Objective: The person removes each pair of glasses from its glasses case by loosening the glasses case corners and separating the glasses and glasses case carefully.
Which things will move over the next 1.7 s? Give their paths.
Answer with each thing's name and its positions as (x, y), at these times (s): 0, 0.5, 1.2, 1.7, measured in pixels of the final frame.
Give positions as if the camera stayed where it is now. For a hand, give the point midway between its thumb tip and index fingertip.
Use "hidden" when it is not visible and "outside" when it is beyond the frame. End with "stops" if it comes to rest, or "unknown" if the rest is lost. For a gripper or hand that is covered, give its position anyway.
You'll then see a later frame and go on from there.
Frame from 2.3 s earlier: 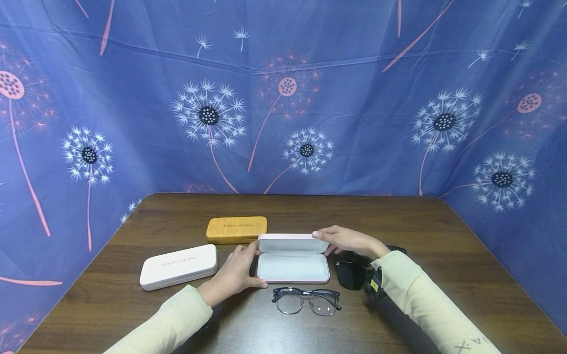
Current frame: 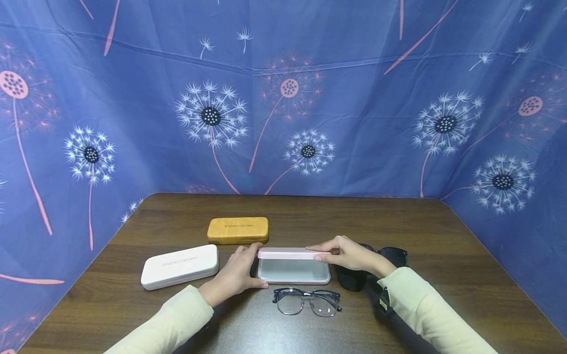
right hand: (317, 258) (318, 263) (316, 273) (320, 273)

